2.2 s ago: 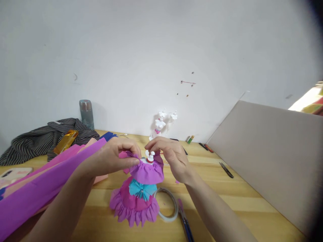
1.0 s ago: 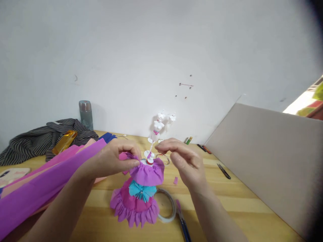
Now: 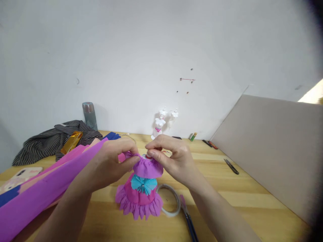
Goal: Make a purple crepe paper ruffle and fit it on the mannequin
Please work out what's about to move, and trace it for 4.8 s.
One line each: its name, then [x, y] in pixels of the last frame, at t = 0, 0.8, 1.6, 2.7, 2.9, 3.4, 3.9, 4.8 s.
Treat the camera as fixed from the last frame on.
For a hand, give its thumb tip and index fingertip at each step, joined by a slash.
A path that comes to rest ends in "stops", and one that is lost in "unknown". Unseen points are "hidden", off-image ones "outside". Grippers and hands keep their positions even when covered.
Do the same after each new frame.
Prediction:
purple crepe paper ruffle: [148, 167] [144, 168] [143, 167] [142, 156] [144, 144] [148, 135] [150, 136] [157, 136]
small mannequin in pink paper dress with blue bow: [142, 190] [138, 189] [138, 189] [142, 182] [141, 173] [144, 154] [149, 155] [154, 152]
left hand: [134, 156]/[135, 160] [139, 157]/[137, 157] [138, 155]/[139, 159] [139, 138]/[137, 148] [129, 131]/[124, 147] [131, 134]/[128, 143] [133, 122]/[132, 132] [148, 141]/[156, 136]
right hand: [148, 150]/[145, 154] [146, 151]/[142, 155] [145, 151]/[142, 157] [144, 142]/[139, 144] [146, 132]/[143, 134] [148, 125]/[147, 127] [152, 126]/[149, 125] [161, 136]/[160, 128]

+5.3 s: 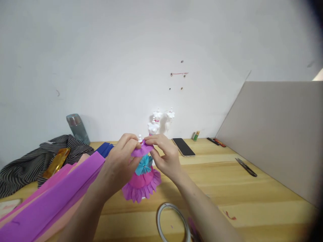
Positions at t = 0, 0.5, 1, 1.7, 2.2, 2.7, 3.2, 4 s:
left hand: [136, 152]/[141, 152] [142, 153]/[141, 152] [140, 153]/[141, 153] [141, 153]/[143, 154] [141, 152]/[143, 153] [138, 152]/[141, 152] [135, 152]/[138, 152] [139, 152]/[143, 143]

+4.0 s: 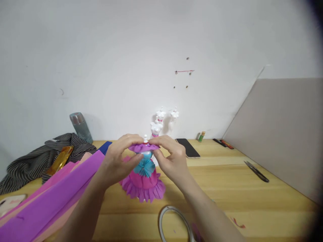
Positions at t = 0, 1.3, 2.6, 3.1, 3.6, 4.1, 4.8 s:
left hand: [141, 152]/[145, 143] [143, 152]/[145, 151] [139, 155]/[138, 155] [133, 151]/[130, 155] [128, 149]/[133, 155] [130, 150]/[135, 154] [130, 153]/[144, 148]
right hand: [157, 147]/[147, 146] [152, 149]/[147, 150] [160, 149]/[150, 148] [160, 147]/[150, 144] [162, 148]/[155, 149] [161, 154]/[155, 157] [164, 156]/[160, 161]

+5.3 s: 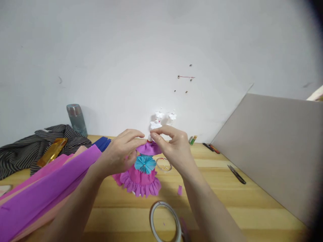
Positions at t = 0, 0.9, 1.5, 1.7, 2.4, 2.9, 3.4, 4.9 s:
purple crepe paper ruffle: [149, 148] [147, 147] [144, 144] [145, 144] [141, 144] [146, 141] stops
small mannequin in pink paper dress with blue bow: [142, 169] [143, 167] [139, 164] [139, 164] [132, 163] [134, 162] stops
left hand: [133, 147]/[148, 144] [122, 133]/[127, 125] [132, 146]/[137, 143] [130, 139]/[135, 138] [142, 135]/[143, 137] [143, 135]/[144, 138] stops
right hand: [153, 133]/[150, 136] [148, 132]/[145, 133] [145, 131]/[142, 130] [145, 130]/[142, 129] [149, 142]/[143, 136] [154, 144]/[147, 142] [151, 137]/[148, 138] [154, 138]/[152, 137]

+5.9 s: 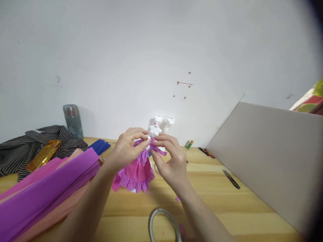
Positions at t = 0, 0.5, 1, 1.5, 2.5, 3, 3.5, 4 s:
right hand: [154, 149]/[152, 146] [156, 144]/[154, 148] [153, 153]/[150, 151] [155, 152]/[151, 154] [157, 151]/[156, 156] [157, 152]/[153, 155] [158, 150]/[155, 150] [156, 153]/[152, 151]

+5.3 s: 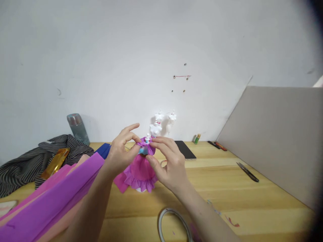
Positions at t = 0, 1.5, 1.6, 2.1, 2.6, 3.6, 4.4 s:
left hand: [138, 144]/[140, 145] [142, 145]/[143, 146] [142, 147]/[144, 146] [140, 145]/[147, 143] [131, 148]/[138, 152] [142, 142]/[130, 152] [141, 144]/[135, 154]

